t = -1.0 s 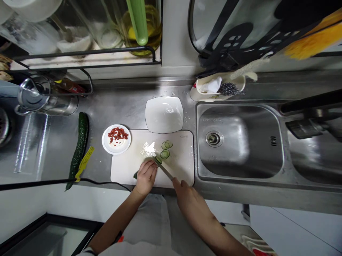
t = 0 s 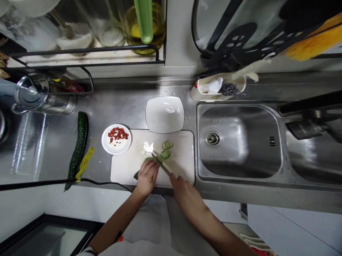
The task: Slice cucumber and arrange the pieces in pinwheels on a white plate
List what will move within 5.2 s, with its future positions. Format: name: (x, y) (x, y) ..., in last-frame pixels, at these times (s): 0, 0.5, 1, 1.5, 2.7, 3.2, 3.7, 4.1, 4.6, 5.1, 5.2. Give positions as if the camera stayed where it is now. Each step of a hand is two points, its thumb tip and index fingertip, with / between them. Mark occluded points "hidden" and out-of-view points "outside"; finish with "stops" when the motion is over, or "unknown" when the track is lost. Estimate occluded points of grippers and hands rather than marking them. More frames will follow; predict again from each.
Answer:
kitchen knife: (164, 168) (163, 166) (162, 163) (161, 161) (167, 173) (166, 171) (164, 168) (163, 166) (161, 163) (167, 168) (167, 172)
right hand: (179, 183)/(172, 178) (177, 180)/(172, 178) (176, 178)/(171, 176) (175, 177)/(169, 173) (184, 191)/(177, 186) (182, 187)/(175, 183) (179, 183)/(174, 181) (178, 180)/(172, 178) (175, 177)/(170, 176) (180, 184)/(176, 181) (183, 188)/(177, 185)

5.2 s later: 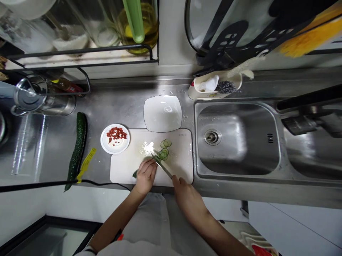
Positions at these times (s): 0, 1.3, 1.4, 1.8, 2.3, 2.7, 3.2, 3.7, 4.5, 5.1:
kitchen knife: (166, 170) (165, 170) (164, 169) (163, 167) (162, 165) (160, 162) (160, 161) (165, 171) (167, 173) (165, 171)
right hand: (181, 186)/(175, 183) (181, 186)/(175, 182) (181, 185)/(174, 180) (177, 182)/(172, 179) (175, 178)/(170, 178) (173, 176)/(169, 177) (172, 175)/(168, 174) (180, 186)/(175, 182) (183, 190)/(176, 186) (181, 187)/(175, 183)

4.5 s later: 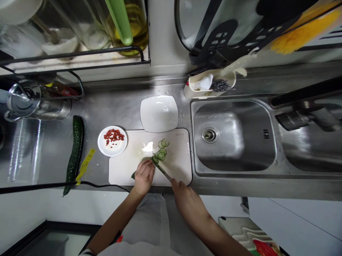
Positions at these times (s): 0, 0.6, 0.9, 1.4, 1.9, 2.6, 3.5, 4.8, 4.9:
kitchen knife: (165, 174) (163, 171) (161, 169) (160, 167) (159, 164) (158, 162) (160, 166) (178, 176) (178, 179)
cut cucumber piece: (141, 167) (141, 167) (141, 167) (141, 167) (141, 167) (141, 168) (115, 171) stops
left hand: (153, 167)/(155, 165) (153, 168)/(156, 165) (153, 167)/(156, 165) (153, 167)/(156, 164) (154, 167)/(157, 164) (154, 168)/(157, 164) (122, 166)/(119, 159) (162, 163)/(166, 158) (155, 160)/(158, 155)
right hand: (181, 190)/(174, 185) (179, 186)/(173, 183) (178, 185)/(172, 182) (175, 181)/(170, 180) (172, 178)/(168, 178) (170, 175)/(167, 172) (175, 178)/(172, 173) (191, 193)/(189, 185) (193, 196)/(191, 190)

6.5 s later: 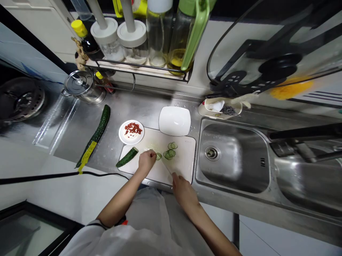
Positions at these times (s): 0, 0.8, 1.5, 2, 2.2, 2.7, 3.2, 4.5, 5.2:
cucumber slice: (159, 156) (158, 156) (155, 151) (151, 145) stops
cucumber slice: hidden hidden hidden hidden hidden hidden (170, 154) (158, 156) (158, 156)
left hand: (154, 156)/(156, 157) (154, 155)/(156, 156) (151, 152)/(153, 153) (149, 145)/(150, 141) (162, 151)/(166, 149) (170, 158)/(171, 156) (171, 151)/(172, 153) (154, 155)/(155, 156) (153, 155)/(155, 156)
right hand: (177, 182)/(173, 179) (175, 180)/(171, 177) (185, 191)/(177, 186) (185, 190)/(177, 186) (184, 189)/(177, 185) (183, 190)/(176, 185) (183, 189)/(177, 184) (176, 182)/(171, 177) (176, 181)/(170, 178)

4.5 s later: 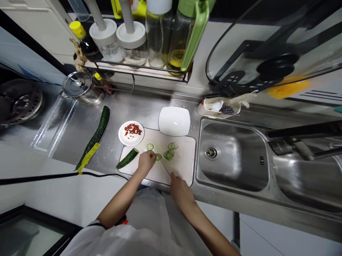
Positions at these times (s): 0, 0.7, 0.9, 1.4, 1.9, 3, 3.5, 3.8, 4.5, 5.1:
cucumber slice: (158, 156) (158, 157) (158, 157) (151, 146) hidden (150, 147) stops
cucumber slice: hidden hidden hidden hidden hidden (167, 155) (160, 157) (160, 157) (160, 157) (155, 151)
left hand: (154, 156)/(155, 157) (154, 155)/(155, 157) (154, 156)/(156, 157) (147, 148)/(148, 147) (154, 149)/(156, 146) (163, 155)/(166, 154) (156, 156)/(157, 156) (155, 156)/(157, 156) (155, 155)/(157, 156) (151, 152)/(152, 152)
right hand: (176, 182)/(172, 178) (177, 181)/(171, 179) (179, 184)/(173, 181) (184, 189)/(176, 185) (183, 189)/(176, 185) (183, 190)/(177, 186) (180, 184)/(175, 178) (178, 182)/(174, 178) (178, 183)/(172, 179) (184, 191)/(177, 188)

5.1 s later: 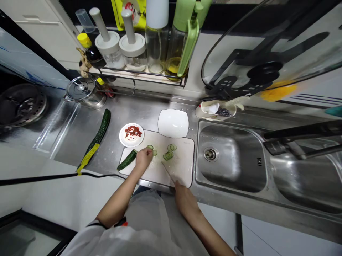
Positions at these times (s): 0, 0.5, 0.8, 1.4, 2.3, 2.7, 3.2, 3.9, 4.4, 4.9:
cucumber slice: hidden hidden hidden hidden (167, 154) (165, 156) (160, 157) (160, 158) (161, 161) (161, 161)
left hand: (150, 153)/(152, 153) (146, 148)/(147, 146) (156, 152)/(157, 149) (163, 157)/(165, 156) (163, 157)/(166, 153) (163, 155)/(164, 157) (156, 156)/(158, 158) (155, 157)/(157, 158) (157, 156)/(157, 158) (159, 159)/(159, 159)
right hand: (183, 191)/(176, 188) (183, 191)/(176, 188) (183, 191)/(176, 188) (182, 190)/(176, 187) (182, 189)/(176, 186) (182, 189)/(176, 185) (181, 186)/(176, 183) (177, 182)/(172, 177) (181, 189)/(175, 186) (181, 190)/(174, 185)

